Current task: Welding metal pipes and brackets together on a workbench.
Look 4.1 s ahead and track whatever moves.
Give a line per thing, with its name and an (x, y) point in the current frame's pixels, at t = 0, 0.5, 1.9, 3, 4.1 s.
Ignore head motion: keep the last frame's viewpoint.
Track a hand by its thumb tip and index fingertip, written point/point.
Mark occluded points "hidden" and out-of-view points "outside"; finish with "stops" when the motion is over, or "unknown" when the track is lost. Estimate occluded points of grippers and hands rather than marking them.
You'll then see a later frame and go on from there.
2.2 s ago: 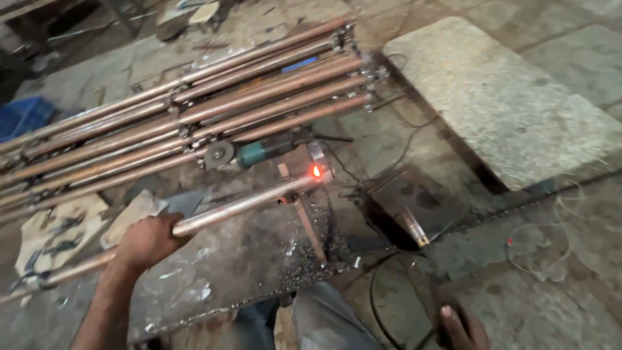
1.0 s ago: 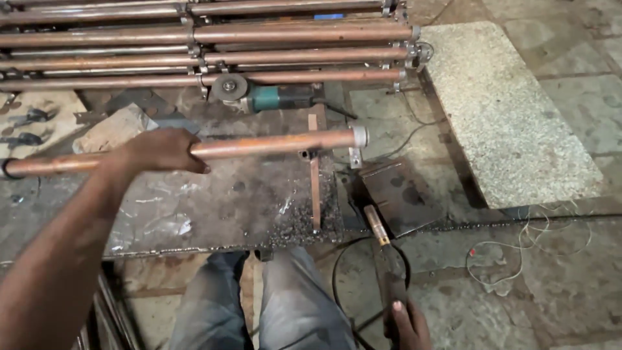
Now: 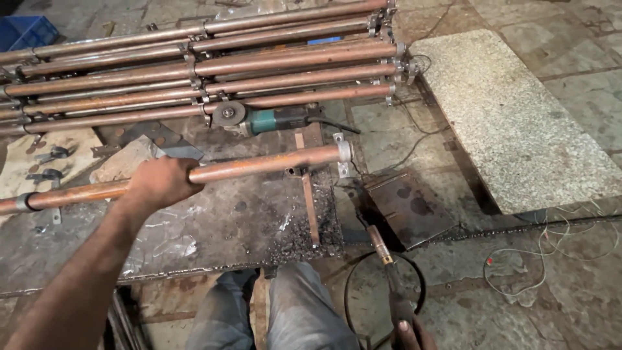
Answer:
metal pipe with brackets: (200, 174) (205, 183) (205, 185) (209, 186) (213, 179)
MIG welding torch: (398, 294) (409, 270) (404, 245) (403, 252) (411, 269)
right hand: (406, 321)/(401, 310) (415, 299)/(406, 285) (414, 267)/(393, 271) (412, 285)/(409, 271) (415, 296)/(402, 293)

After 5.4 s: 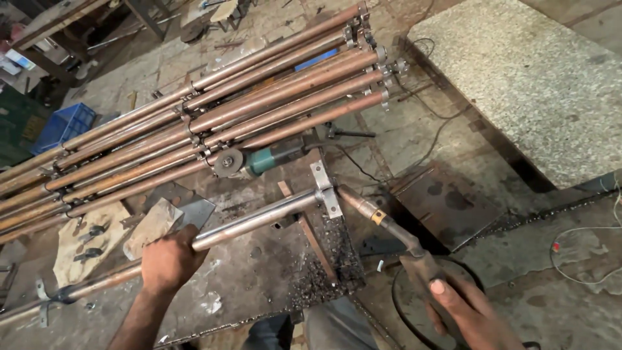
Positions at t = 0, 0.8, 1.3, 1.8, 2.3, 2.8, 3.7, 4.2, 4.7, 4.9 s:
metal pipe with brackets: (203, 241) (206, 241) (194, 240) (189, 245) (188, 246) (188, 245) (192, 245) stops
MIG welding torch: (415, 253) (416, 239) (462, 282) (414, 249) (397, 240) (395, 239) (401, 245) stops
left hand: (204, 241)/(195, 237) (207, 243)/(198, 237) (197, 246)/(191, 241) (192, 248)/(184, 243) (194, 248)/(184, 244) (196, 247)/(185, 243) (195, 244)/(185, 244) stops
right hand: (435, 277)/(424, 277) (439, 262)/(419, 268) (476, 303)/(467, 293) (436, 270)/(428, 276) (416, 252)/(417, 278) (414, 257)/(409, 277) (418, 261)/(408, 261) (421, 261)/(411, 265) (419, 258)/(410, 269) (420, 255)/(416, 282)

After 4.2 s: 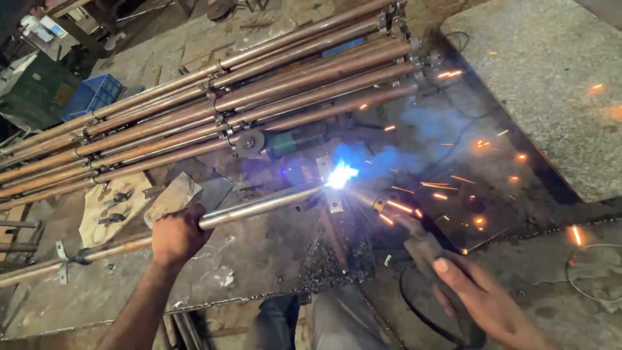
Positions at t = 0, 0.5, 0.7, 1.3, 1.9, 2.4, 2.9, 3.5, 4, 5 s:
right hand: (438, 262)/(426, 264) (436, 258)/(426, 268) (437, 255)/(430, 282) (437, 261)/(429, 269) (445, 269)/(444, 267) (439, 266)/(434, 266) (442, 262)/(430, 268) (446, 261)/(437, 263) (446, 264)/(446, 262) (443, 261)/(432, 271)

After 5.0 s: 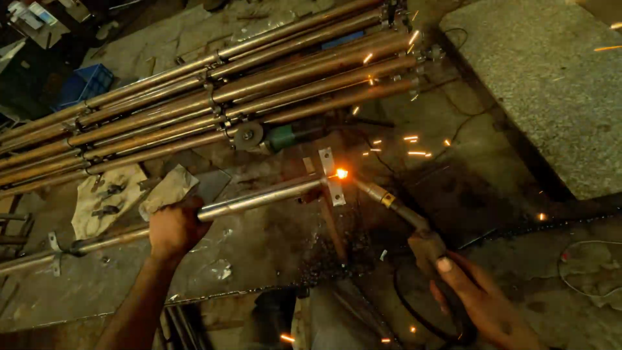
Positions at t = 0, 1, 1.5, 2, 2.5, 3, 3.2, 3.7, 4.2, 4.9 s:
MIG welding torch: (424, 239) (425, 238) (425, 239) (423, 240) (430, 240) (421, 252) stops
left hand: (211, 213)/(201, 212) (212, 212)/(203, 206) (211, 214)/(203, 208) (213, 214)/(203, 202) (206, 209)/(202, 206) (209, 209)/(204, 206) (210, 208)/(206, 201) stops
right hand: (438, 256)/(426, 266) (445, 258)/(442, 261) (444, 262)/(435, 260) (446, 263)/(442, 270) (442, 260)/(429, 269) (428, 274)/(427, 263) (429, 274)/(424, 264) (435, 275)/(430, 265) (430, 272)/(429, 263) (431, 278)/(430, 266)

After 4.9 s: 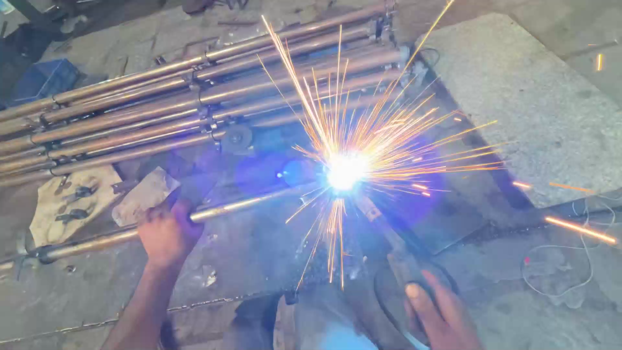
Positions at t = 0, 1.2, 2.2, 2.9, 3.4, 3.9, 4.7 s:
right hand: (413, 283)/(410, 272) (413, 289)/(413, 269) (409, 282)/(406, 270) (412, 281)/(405, 279) (413, 283)/(405, 275) (416, 287)/(406, 282) (421, 286)/(433, 281)

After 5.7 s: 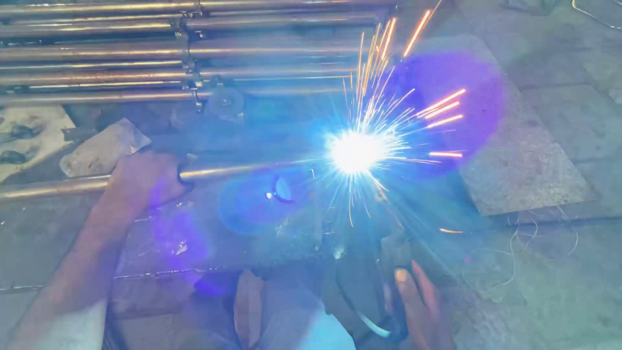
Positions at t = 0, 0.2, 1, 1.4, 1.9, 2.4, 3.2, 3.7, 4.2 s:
right hand: (400, 272)/(393, 265) (400, 272)/(391, 263) (404, 272)/(405, 267) (404, 269)/(402, 265) (404, 273)/(405, 266) (403, 271)/(392, 267) (403, 271)/(392, 269) (403, 272)/(402, 269) (404, 273)/(403, 268)

